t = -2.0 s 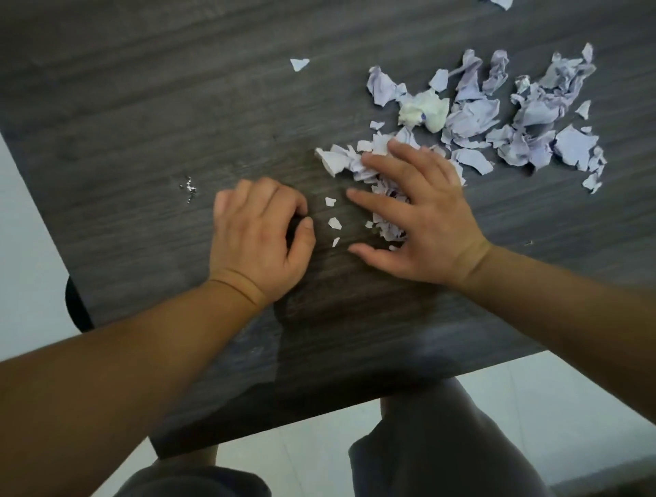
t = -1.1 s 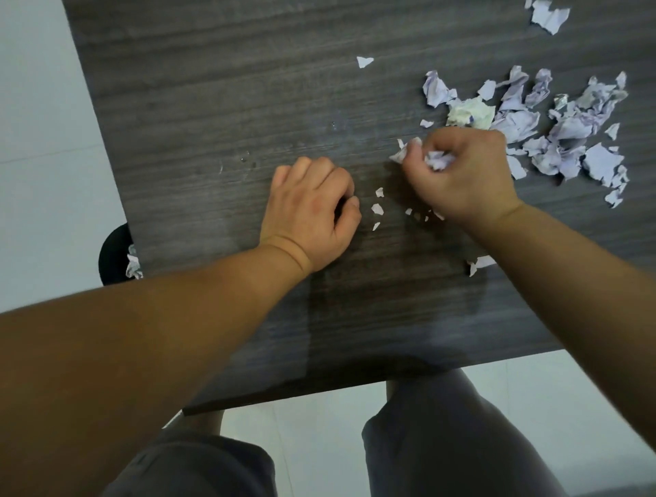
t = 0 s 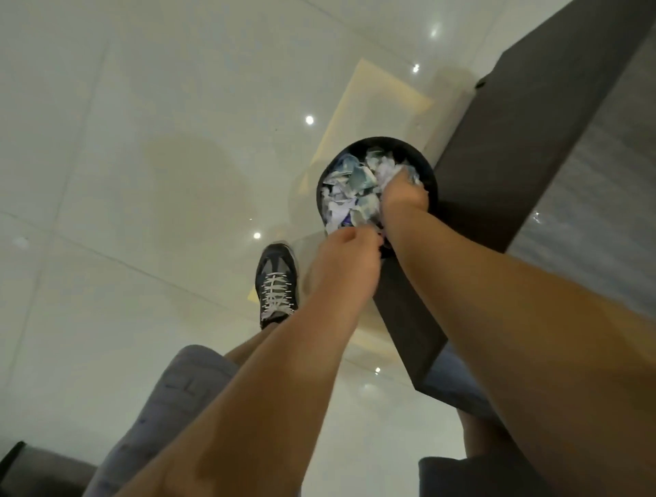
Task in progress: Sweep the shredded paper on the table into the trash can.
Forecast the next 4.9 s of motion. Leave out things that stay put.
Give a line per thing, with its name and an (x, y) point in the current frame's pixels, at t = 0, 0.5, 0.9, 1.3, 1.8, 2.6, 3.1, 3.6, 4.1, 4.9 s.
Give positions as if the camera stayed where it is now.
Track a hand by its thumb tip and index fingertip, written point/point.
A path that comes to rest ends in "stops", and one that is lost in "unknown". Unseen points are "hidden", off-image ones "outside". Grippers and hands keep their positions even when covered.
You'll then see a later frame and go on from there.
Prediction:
shredded paper scraps: (395, 176) outside stops
left hand: (372, 233)/(391, 236) (359, 218)/(374, 222) (382, 220)/(396, 228) (498, 238)/(507, 229) (516, 227)/(512, 208) (377, 194)/(397, 182) (324, 190)/(338, 175) (561, 248)/(572, 223) outside outside
right hand: (402, 183)/(427, 182) (420, 173)/(413, 180) (406, 166)/(390, 196) outside outside (462, 207)/(465, 198) (400, 192)/(389, 196) outside outside outside

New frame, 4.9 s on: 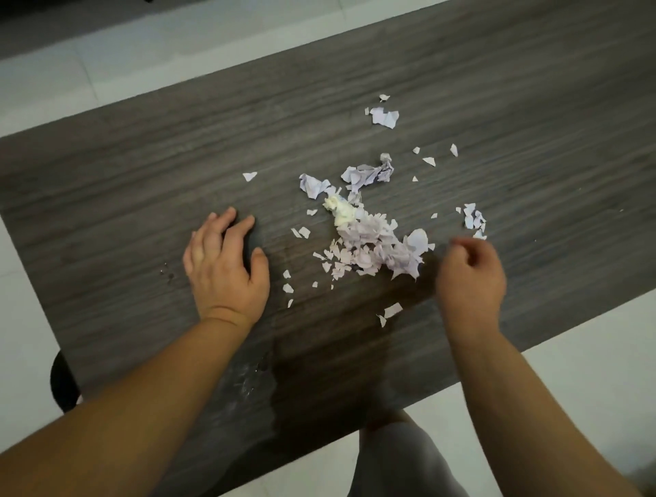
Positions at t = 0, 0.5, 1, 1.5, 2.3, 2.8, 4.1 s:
shredded paper scraps: (369, 231) (373, 237) (375, 258) (322, 255) (277, 273) outside (180, 322)
left hand: (256, 248)/(248, 220) (364, 192)/(369, 173) (359, 245)/(366, 235) (279, 215)/(296, 219) (75, 392)/(104, 386) outside (49, 412)/(64, 401)
right hand: (461, 250)/(446, 238) (431, 192)/(422, 175) (368, 267)/(386, 219) (304, 273)/(310, 225) (253, 286)/(257, 294) (2, 407)/(5, 418) (48, 408)/(73, 410)

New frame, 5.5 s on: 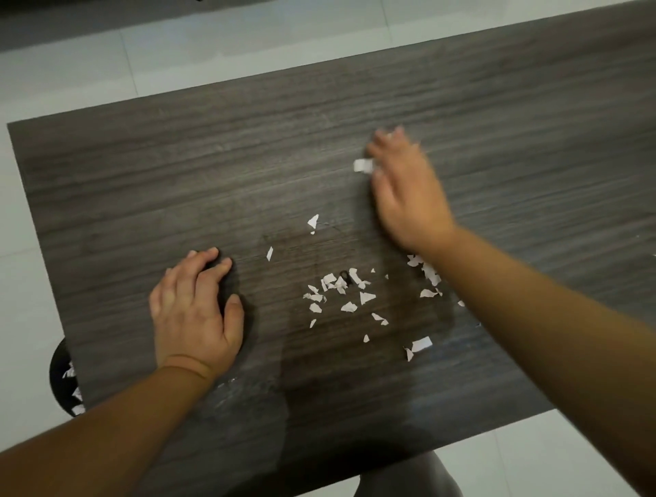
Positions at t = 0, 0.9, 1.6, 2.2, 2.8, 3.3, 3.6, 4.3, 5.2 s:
shredded paper scraps: (359, 282) (323, 290) (362, 294) (344, 298) (335, 301) (317, 291) (314, 306) stops
right hand: (379, 169)/(373, 145) (342, 270)/(330, 245) (277, 286)/(266, 255) (480, 316)/(482, 289) (376, 274)/(365, 258) (332, 250)/(325, 240) (332, 254)/(317, 251) (419, 241)/(405, 229) (399, 171)/(387, 189)

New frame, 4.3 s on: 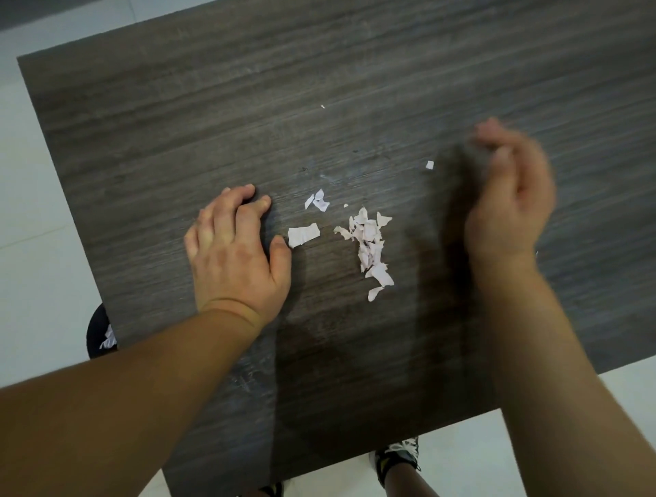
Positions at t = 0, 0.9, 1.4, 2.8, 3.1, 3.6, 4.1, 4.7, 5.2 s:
shredded paper scraps: (369, 246) (369, 246) (369, 246) (361, 236) (373, 223) (151, 330) (87, 355) (93, 356) (327, 242)
left hand: (274, 236)/(260, 202) (274, 237)/(260, 204) (274, 238)/(259, 204) (403, 247)/(378, 224) (408, 223)/(381, 208) (177, 289)/(190, 333) (113, 317)/(130, 333) (130, 326)/(138, 334) (125, 338)/(131, 326)
right hand: (492, 155)/(472, 146) (466, 70)/(454, 90) (463, 152)/(448, 141) (445, 255)/(443, 257) (445, 254)/(444, 257) (441, 259)/(446, 255) (419, 262)/(425, 252) (251, 320)/(253, 318) (247, 316)/(253, 317)

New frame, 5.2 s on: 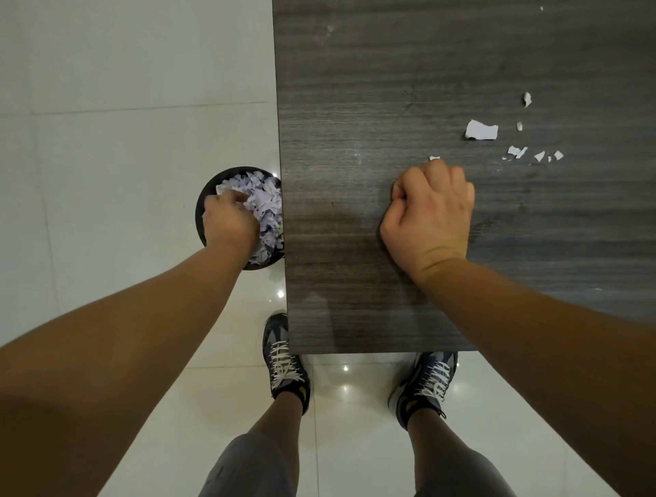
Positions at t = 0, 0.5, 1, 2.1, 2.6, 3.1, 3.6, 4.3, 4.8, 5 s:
shredded paper scraps: (507, 141) (507, 141) (507, 141) (537, 126) (561, 142) (533, 118) (484, 119) (459, 147) stops
left hand: (240, 207)/(243, 200) (234, 201)/(241, 188) (334, 156)/(326, 134) (556, 93)/(548, 91) (582, 164)/(580, 165) (534, 130)/(535, 120) (480, 141)/(478, 138) (459, 175)/(477, 153) (450, 184)/(470, 150) (446, 142)/(458, 127)
right hand: (403, 195)/(406, 199) (402, 204)/(402, 199) (466, 199)/(478, 257) (465, 200)/(473, 258) (468, 197)/(477, 258) (469, 197)/(478, 257) (472, 194)/(477, 258) (472, 191)/(471, 247) stops

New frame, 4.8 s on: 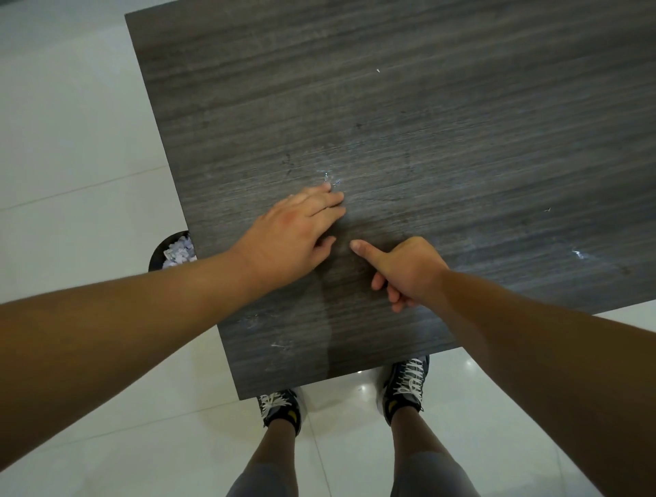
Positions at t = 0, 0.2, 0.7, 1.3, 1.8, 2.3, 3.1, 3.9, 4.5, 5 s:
shredded paper scraps: (323, 208) (321, 210) (323, 209) (348, 208) (264, 218) (179, 276) stops
left hand: (332, 234)/(343, 202) (314, 205)/(322, 190) (343, 221)/(317, 188) (342, 205)/(345, 201) (263, 218)/(263, 225) (199, 286)/(183, 276) (271, 229)/(270, 223) (350, 202)/(347, 204) (252, 217)/(254, 219) (204, 282)/(207, 276)

